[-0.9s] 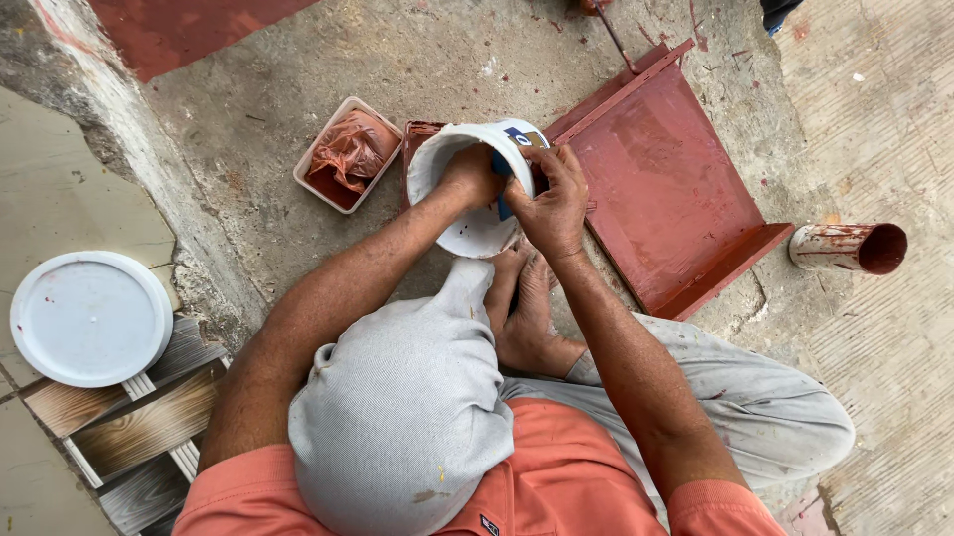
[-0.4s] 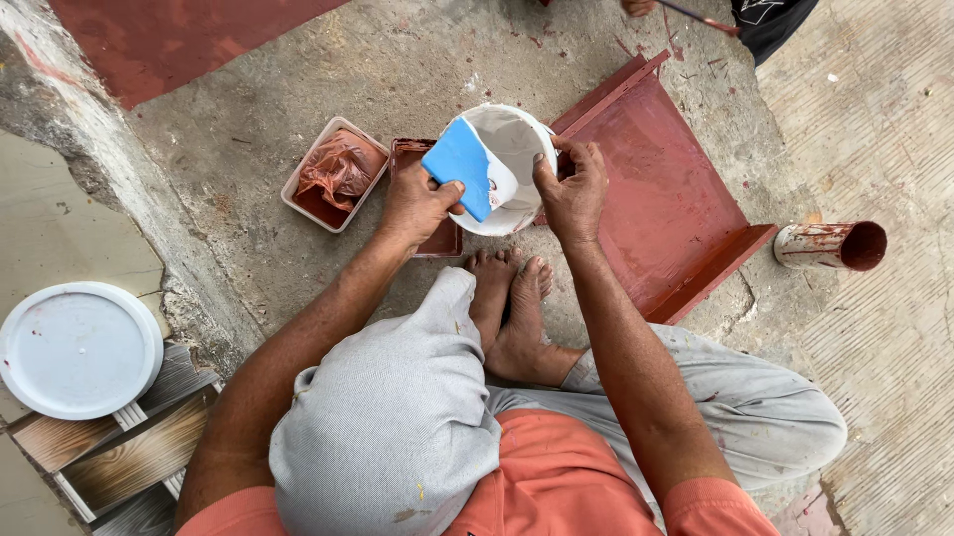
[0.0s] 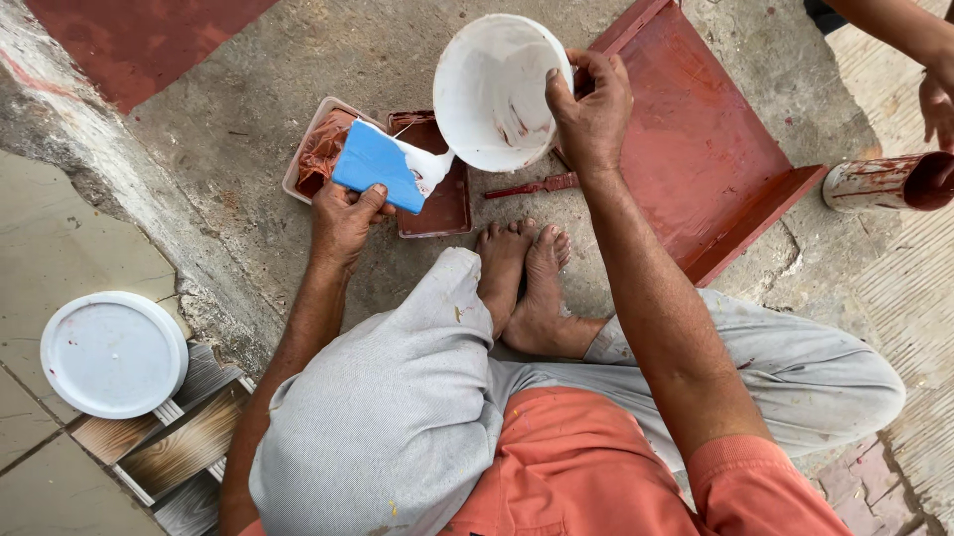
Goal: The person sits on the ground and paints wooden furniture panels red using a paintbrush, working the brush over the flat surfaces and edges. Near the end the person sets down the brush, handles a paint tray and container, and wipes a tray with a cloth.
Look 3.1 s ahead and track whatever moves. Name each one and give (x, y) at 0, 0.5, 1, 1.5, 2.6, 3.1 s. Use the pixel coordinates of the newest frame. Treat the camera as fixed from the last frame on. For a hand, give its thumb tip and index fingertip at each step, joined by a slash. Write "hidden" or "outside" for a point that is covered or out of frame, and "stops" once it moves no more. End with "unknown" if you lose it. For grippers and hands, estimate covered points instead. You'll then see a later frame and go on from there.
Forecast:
white plastic bucket: (502, 94) (488, 65) (458, 42) (461, 64) stops
blue plastic scraper: (382, 165) (418, 181) (427, 177) (462, 180) (468, 221) (424, 199)
small dark red paint tray: (432, 182) (432, 182) (432, 182) (431, 164) (446, 160) (449, 162)
left hand: (385, 185)/(381, 184) (414, 201)/(403, 201) (418, 201)/(407, 199) (459, 207)/(452, 203) (453, 242)/(454, 228) (422, 220)/(415, 219)
right hand: (554, 73)/(565, 61) (556, 38)/(561, 37) (507, 42)/(518, 42) (469, 249)/(464, 231) (473, 192)/(476, 181) (476, 190)/(475, 176)

